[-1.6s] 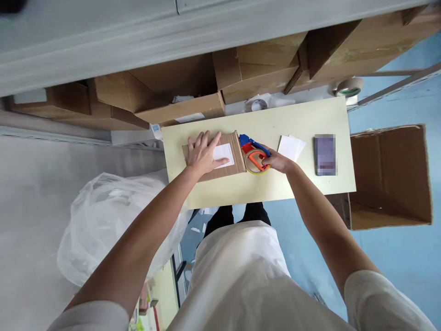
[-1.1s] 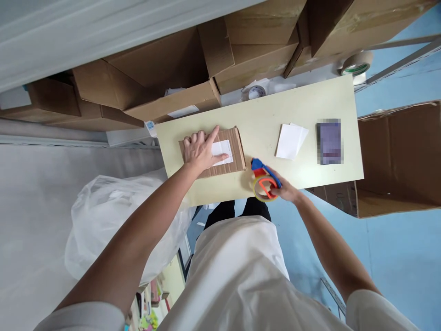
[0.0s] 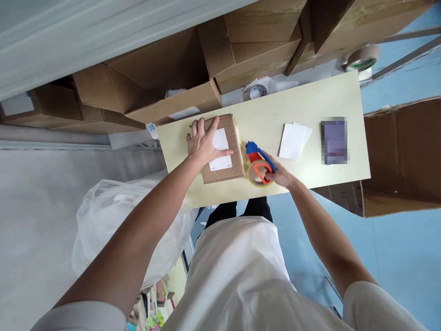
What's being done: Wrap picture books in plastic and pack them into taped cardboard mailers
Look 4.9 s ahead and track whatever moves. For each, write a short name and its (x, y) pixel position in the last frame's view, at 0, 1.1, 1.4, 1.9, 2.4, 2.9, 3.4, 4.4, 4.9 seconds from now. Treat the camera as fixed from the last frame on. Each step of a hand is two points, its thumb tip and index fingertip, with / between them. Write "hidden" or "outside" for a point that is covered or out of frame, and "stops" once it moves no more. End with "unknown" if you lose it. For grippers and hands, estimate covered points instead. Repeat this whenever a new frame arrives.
small brown cardboard mailer: (219, 150) (208, 149) (208, 148) (210, 160) (208, 160) (210, 172) (212, 176) (212, 174) (218, 179)
blue and orange tape dispenser: (259, 165) (252, 144) (259, 182) (271, 171) (278, 174) (289, 177) hidden hidden hidden
left hand: (229, 154)/(216, 118) (225, 172)/(220, 130) (226, 171)/(220, 129) (231, 172)/(213, 135) (231, 172)/(214, 135) (212, 164)/(196, 145) (206, 173)/(187, 158) (192, 158)/(188, 143) (206, 187)/(205, 180)
right hand: (266, 178)/(261, 153) (262, 158)/(255, 135) (265, 191)/(260, 165) (278, 171)/(262, 158) unknown

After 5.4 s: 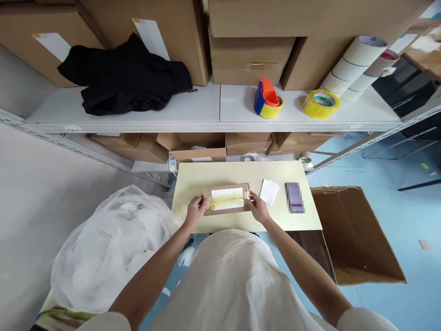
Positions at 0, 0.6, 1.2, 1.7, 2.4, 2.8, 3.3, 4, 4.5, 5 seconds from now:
white shipping label: (269, 191) (269, 191) (269, 191) (271, 188) (267, 183) (263, 183) (254, 170) (257, 194) (235, 215) (234, 215)
left hand: (207, 200)/(207, 201) (215, 196)/(202, 189) (259, 198)/(261, 192) (271, 190)/(271, 193) (273, 184)/(276, 182) (273, 182)/(272, 186) (269, 164)/(268, 167) (247, 202)/(244, 199) (224, 226)/(227, 224) (225, 234)/(228, 234)
right hand: (247, 202)/(247, 193) (267, 202)/(265, 192) (274, 202)/(272, 204) (274, 194)/(274, 191) (275, 185)/(271, 188) (273, 189)/(268, 192) (271, 192)/(273, 185) (272, 192)/(280, 181) (232, 232)/(224, 224) (233, 238)/(224, 232)

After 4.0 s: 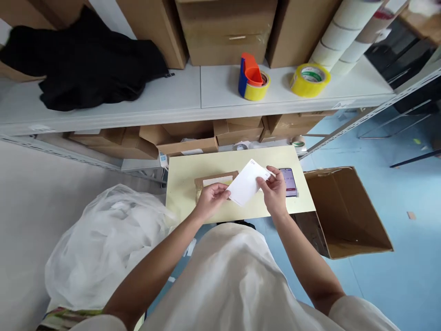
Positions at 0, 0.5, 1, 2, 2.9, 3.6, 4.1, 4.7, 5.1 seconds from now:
white shipping label: (247, 182) (223, 206) (222, 206) (211, 208) (248, 182) (234, 189) (234, 190) (226, 205) (223, 199)
left hand: (234, 191)/(232, 188) (209, 218)/(213, 215) (209, 225)/(214, 225) (198, 238)/(201, 241) (170, 154)/(171, 157) (220, 191)/(216, 179) (216, 200)/(215, 201) (207, 209)/(207, 212) (204, 200)/(206, 204)
right hand: (260, 179)/(268, 167) (218, 222)/(209, 216) (219, 229)/(209, 224) (208, 237)/(208, 236) (257, 197)/(260, 199) (239, 192)/(238, 194) (252, 198)/(254, 187) (242, 198)/(243, 202) (236, 193)/(238, 198)

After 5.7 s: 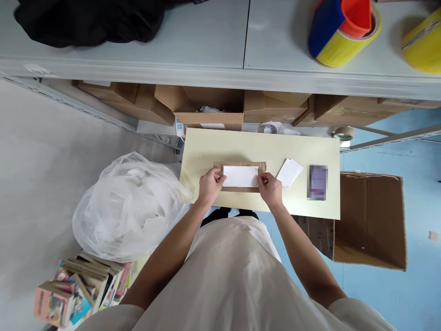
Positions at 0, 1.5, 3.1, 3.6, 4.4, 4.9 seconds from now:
small brown cardboard mailer: (240, 176) (243, 171) (362, 232) (340, 232) stops
white shipping label: (240, 177) (239, 177) outside (408, 261) hidden hidden
left hand: (225, 177)/(222, 171) (224, 180)/(216, 162) (417, 244)/(417, 221) (327, 224)/(324, 211) (184, 243)/(182, 233) (143, 317)/(139, 307)
right hand: (258, 177)/(258, 180) (255, 188)/(258, 173) unknown

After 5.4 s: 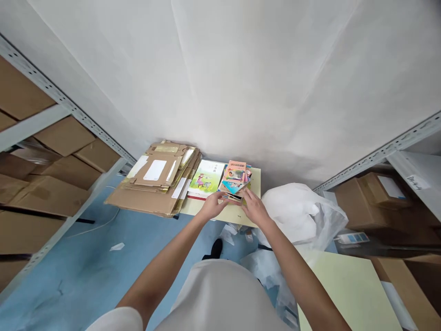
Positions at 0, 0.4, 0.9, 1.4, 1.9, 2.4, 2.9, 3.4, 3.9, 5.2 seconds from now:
small pink picture book: (235, 172) (235, 172) (235, 173) (231, 188) (236, 208) (277, 248) outside outside outside outside
left hand: (229, 201)/(227, 195) (229, 181)/(229, 180) (223, 180)/(224, 184) (219, 192)/(218, 197) (220, 210)/(220, 213) (261, 245)/(257, 244) (338, 330)/(327, 324) outside outside outside
right hand: (244, 207)/(240, 191) (238, 187)/(235, 178) (235, 186)/(231, 183) (231, 203)/(232, 197) (251, 195)/(249, 195) (308, 248)/(300, 246) outside outside outside outside

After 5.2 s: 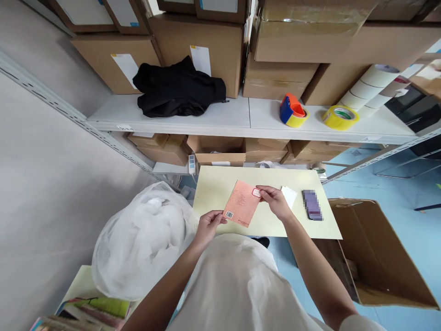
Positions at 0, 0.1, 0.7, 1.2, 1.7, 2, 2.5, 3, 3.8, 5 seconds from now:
small pink picture book: (242, 203) (243, 204) (241, 203) (243, 206) (244, 205) (244, 207) (238, 204) (212, 178) stops
left hand: (223, 214)/(226, 214) (223, 215)/(226, 215) (224, 208)/(228, 208) (230, 212)/(233, 210) (233, 214)/(236, 215) (235, 217)/(237, 214) (230, 221)/(231, 210) (206, 194)/(207, 189) (201, 188)/(202, 184) (247, 212)/(245, 204)
right hand: (261, 191)/(256, 189) (263, 192)/(256, 189) (255, 190)/(251, 193) (254, 186)/(251, 180) (258, 210)/(252, 205) (258, 212)/(252, 209) (251, 213)/(248, 208) (221, 188)/(220, 187) (217, 181)/(218, 180) (276, 209)/(274, 207)

